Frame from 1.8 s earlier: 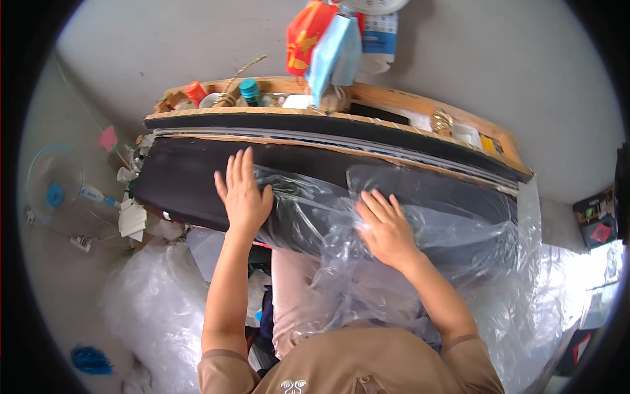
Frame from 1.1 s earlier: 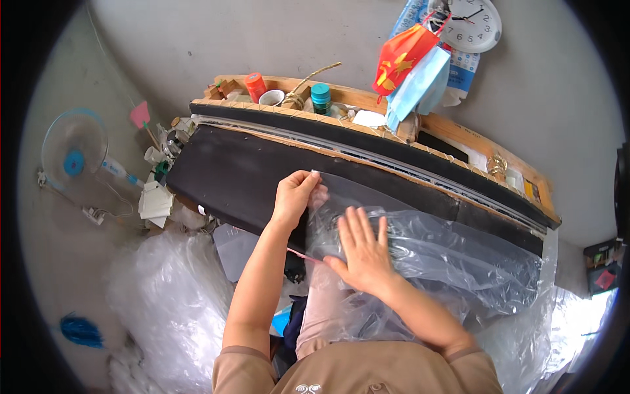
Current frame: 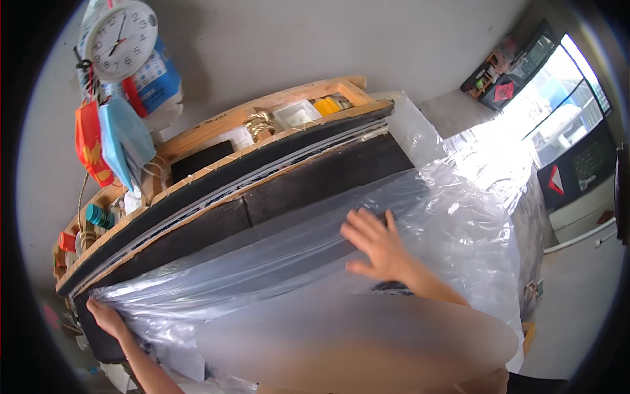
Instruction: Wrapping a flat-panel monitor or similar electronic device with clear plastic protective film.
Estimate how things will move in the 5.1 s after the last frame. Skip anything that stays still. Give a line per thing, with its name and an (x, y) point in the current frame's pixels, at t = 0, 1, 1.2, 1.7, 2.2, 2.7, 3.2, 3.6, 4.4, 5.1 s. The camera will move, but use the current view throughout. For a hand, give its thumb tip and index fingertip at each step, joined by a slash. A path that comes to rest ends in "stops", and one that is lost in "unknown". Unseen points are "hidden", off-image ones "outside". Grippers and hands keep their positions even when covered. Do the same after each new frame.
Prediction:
clear plastic film sheet: (310, 261) (241, 304) (236, 272) (224, 250) (251, 269) (293, 299) (285, 288) (264, 295) (304, 282) (307, 270)
left hand: (93, 298)/(92, 298) (103, 349)/(99, 348) (94, 288)/(95, 288) (93, 276)/(89, 279) (73, 320)/(69, 320) (155, 297)/(140, 288) (122, 304)/(122, 302) (120, 307)/(120, 307) (117, 306)/(117, 306) (106, 312)/(105, 312)
right hand: (353, 260)/(348, 233) (422, 146)/(420, 142) (388, 134)/(387, 134) (391, 110)/(390, 117) (367, 155)/(368, 142) (326, 234)/(323, 235) (280, 340)/(265, 331) (242, 351)/(231, 341) (337, 304)/(324, 305) (397, 228)/(404, 223)

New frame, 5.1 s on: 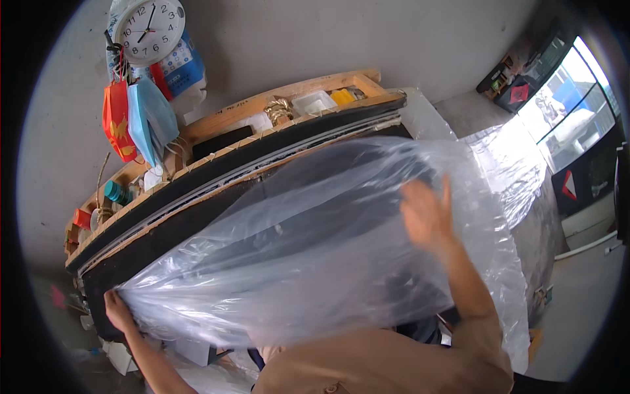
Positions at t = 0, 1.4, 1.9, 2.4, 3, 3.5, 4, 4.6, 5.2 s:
clear plastic film sheet: (315, 251) (311, 268) (331, 278) (333, 286) (208, 273) (210, 260) (285, 240) (337, 284) (357, 274)
right hand: (405, 212)/(411, 207) (384, 192)/(391, 171) (393, 205)/(402, 186) (406, 185)/(410, 182) (417, 115)/(418, 116) (438, 99)/(432, 102) (404, 147)/(410, 135) (316, 289)/(296, 260) (345, 260)/(347, 222)

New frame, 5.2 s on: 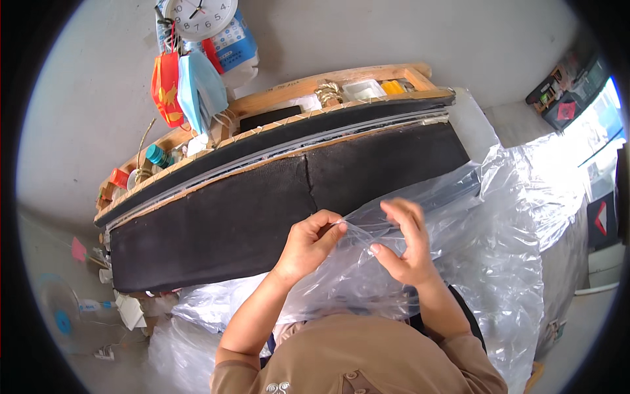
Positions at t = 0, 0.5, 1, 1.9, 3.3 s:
clear plastic film sheet: (384, 261) (332, 242) (325, 218) (372, 238) (304, 261)
left hand: (345, 229)/(346, 229) (239, 227)/(237, 218) (255, 166)/(251, 176) (269, 218)/(265, 197) (150, 221)/(155, 222)
right hand: (374, 245)/(382, 208) (376, 154)/(377, 153) (355, 127)/(365, 129) (329, 237)/(336, 200) (302, 305)/(289, 319)

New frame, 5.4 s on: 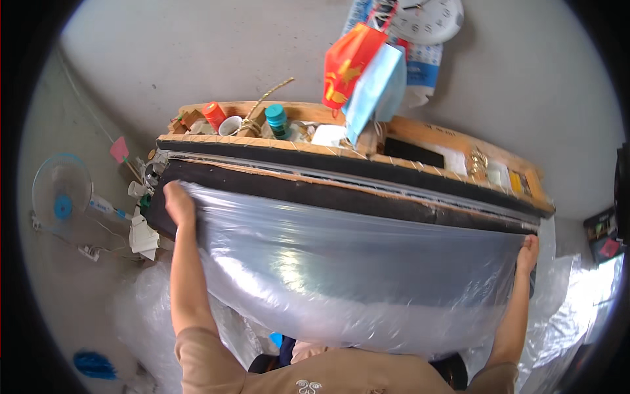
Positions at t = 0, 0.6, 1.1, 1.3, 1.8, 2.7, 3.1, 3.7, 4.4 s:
clear plastic film sheet: (354, 276) (374, 249) (421, 271) (417, 295) (460, 321) (371, 283) (379, 283) (478, 311) (382, 312)
left hand: (163, 190)/(163, 191) (181, 164)/(174, 165) (158, 186)/(152, 170) (242, 255)/(238, 258) (447, 282)/(445, 274) (233, 201)/(232, 206) (258, 263)/(265, 271) (280, 221)/(281, 230) (171, 207)/(170, 204)
right hand: (527, 224)/(529, 223) (537, 205)/(532, 208) (511, 235)/(519, 229) (490, 250)/(489, 247) (453, 314)/(456, 282) (304, 343)/(304, 327) (554, 287)/(564, 279) unknown

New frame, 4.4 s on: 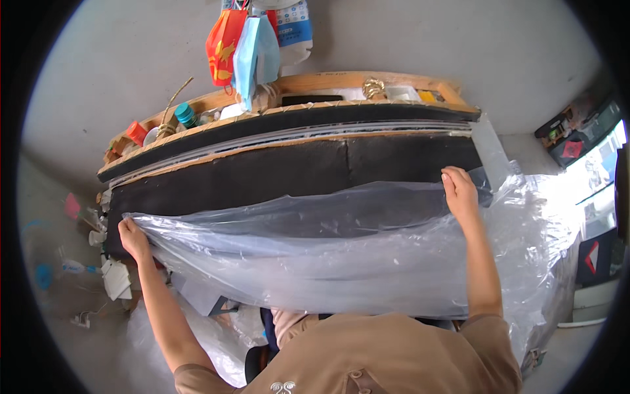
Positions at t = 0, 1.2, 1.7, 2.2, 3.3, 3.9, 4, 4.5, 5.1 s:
clear plastic film sheet: (330, 251) (363, 212) (375, 217) (347, 261) (286, 237) (298, 202) (312, 202) (349, 203) (396, 244)
left hand: (129, 218)/(128, 218) (121, 219)/(118, 221) (120, 216)/(118, 220) (109, 228)/(106, 231) (118, 230)/(118, 229) (139, 178)/(133, 180) (136, 179)/(132, 182) (113, 197)/(106, 195) (346, 211)/(342, 206)
right hand: (441, 181)/(444, 168) (488, 202)/(488, 199) (489, 168)/(499, 161) (461, 182)/(463, 171) (465, 138)/(466, 136) (483, 124)/(476, 127) (479, 125)/(473, 127) (452, 146)/(460, 133) (396, 201)/(400, 175)

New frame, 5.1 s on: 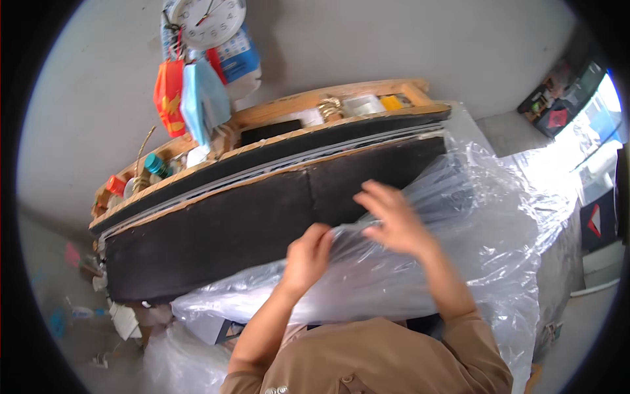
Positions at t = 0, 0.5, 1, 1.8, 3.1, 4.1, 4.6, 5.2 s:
clear plastic film sheet: (379, 266) (336, 247) (334, 228) (364, 270) (284, 228) (367, 279) (379, 246) (362, 257)
left hand: (325, 239)/(321, 233) (145, 249)/(144, 253) (145, 252)/(145, 253) (127, 349)/(128, 353) (126, 222)/(123, 224) (242, 297)/(234, 293) (196, 236)/(210, 232) (123, 264)/(123, 266)
right hand: (376, 222)/(378, 195) (375, 225)/(379, 198) (455, 168)/(467, 156) (402, 208)/(410, 187) (463, 120)/(463, 125) (350, 276)/(337, 261) (440, 227)/(448, 224) (398, 232)/(414, 198)

